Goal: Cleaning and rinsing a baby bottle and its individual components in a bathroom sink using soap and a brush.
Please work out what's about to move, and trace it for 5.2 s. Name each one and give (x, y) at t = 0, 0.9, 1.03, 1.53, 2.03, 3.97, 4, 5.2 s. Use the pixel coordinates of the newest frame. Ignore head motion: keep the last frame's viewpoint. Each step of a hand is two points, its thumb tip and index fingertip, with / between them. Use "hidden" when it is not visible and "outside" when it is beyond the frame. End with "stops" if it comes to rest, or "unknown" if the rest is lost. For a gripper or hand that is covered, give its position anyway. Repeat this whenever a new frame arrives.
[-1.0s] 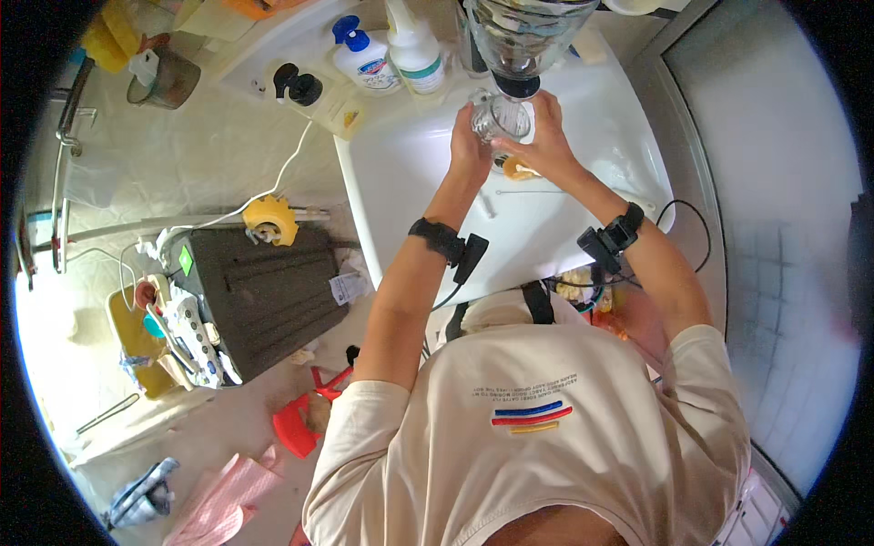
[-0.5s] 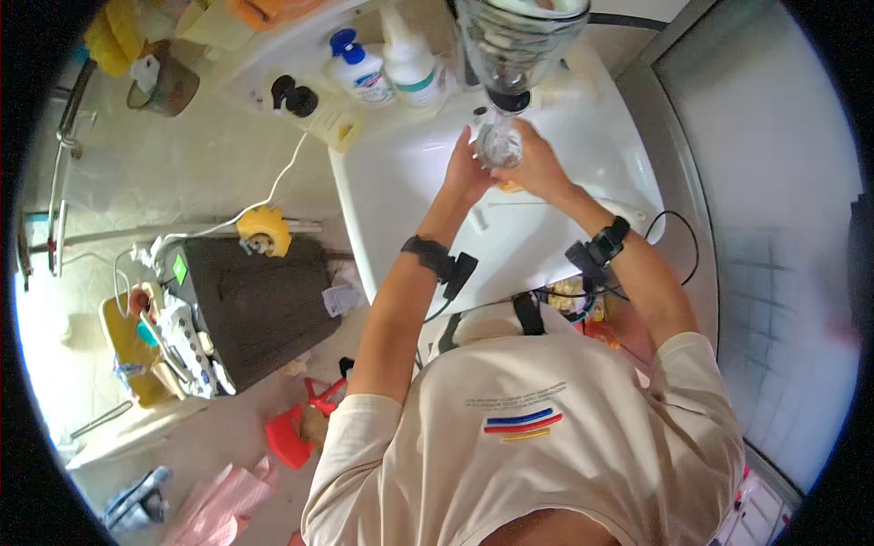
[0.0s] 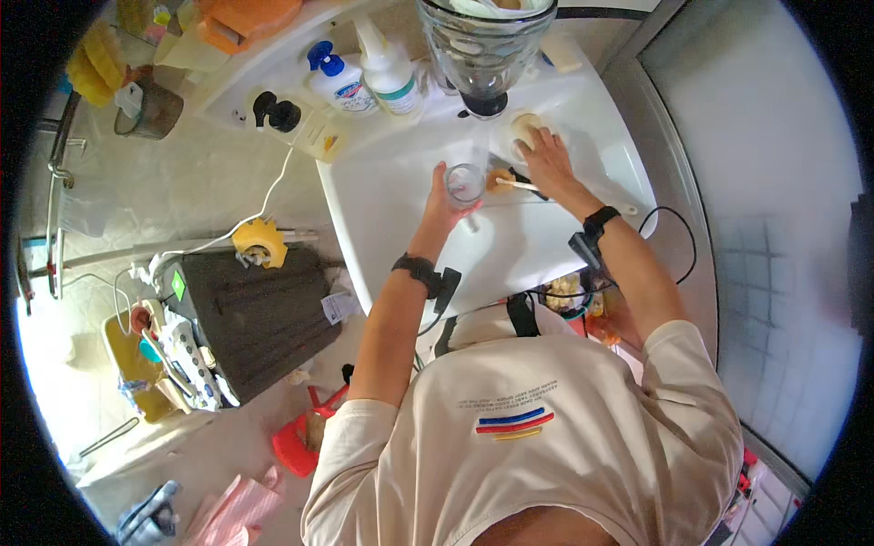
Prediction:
clear glass cup: (464, 184) (436, 150) (415, 154) (423, 170) (399, 169) (470, 147) (470, 147) (412, 229)
baby bottle with white handles: (524, 131) (484, 180) (485, 174) (482, 174) (479, 189) (553, 120) (556, 119) (442, 248)
black-handled knife: (529, 184) (529, 184) (529, 184) (529, 184) (529, 184) (529, 184) (529, 184) (503, 167)
left hand: (443, 162)/(463, 170) (462, 168)/(422, 131) (436, 162)/(394, 137) (407, 166)/(389, 184) (401, 168)/(386, 171) (487, 167)/(478, 169) (487, 170)/(478, 172) (408, 249)/(410, 242)
right hand: (532, 162)/(523, 147) (486, 155)/(483, 161) (488, 157)/(484, 158) (505, 142)/(494, 154) (493, 149)/(490, 169) (517, 149)/(507, 131) (520, 147)/(512, 130) (516, 182)/(521, 173)

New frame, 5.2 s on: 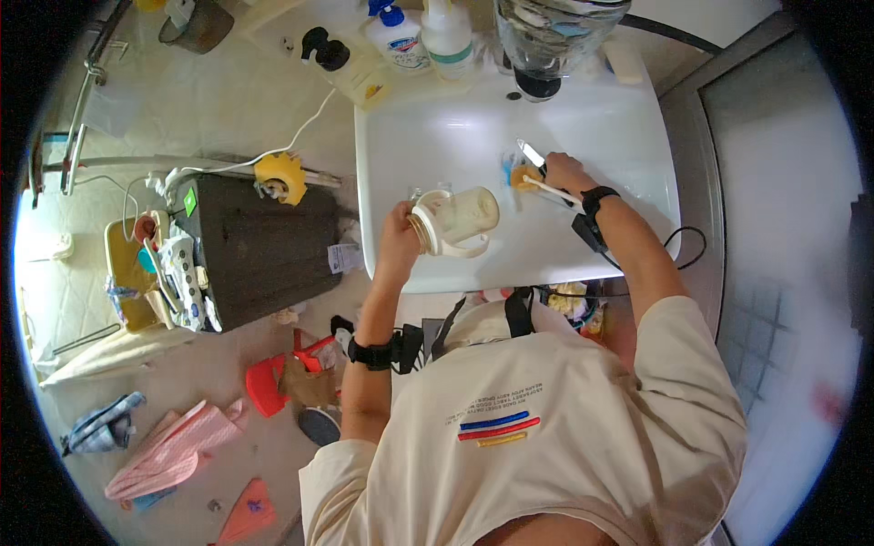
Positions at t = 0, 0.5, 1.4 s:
clear glass cup: (432, 195) (409, 206) (402, 216)
baby bottle with white handles: (457, 220) (450, 231) (429, 247)
black-handled knife: (537, 160) (533, 148) (457, 105)
left hand: (424, 214)/(427, 208) (419, 217)/(421, 214) (398, 232)/(405, 230)
right hand: (546, 177)/(554, 170) (560, 162)/(563, 150) (479, 86)/(472, 110)

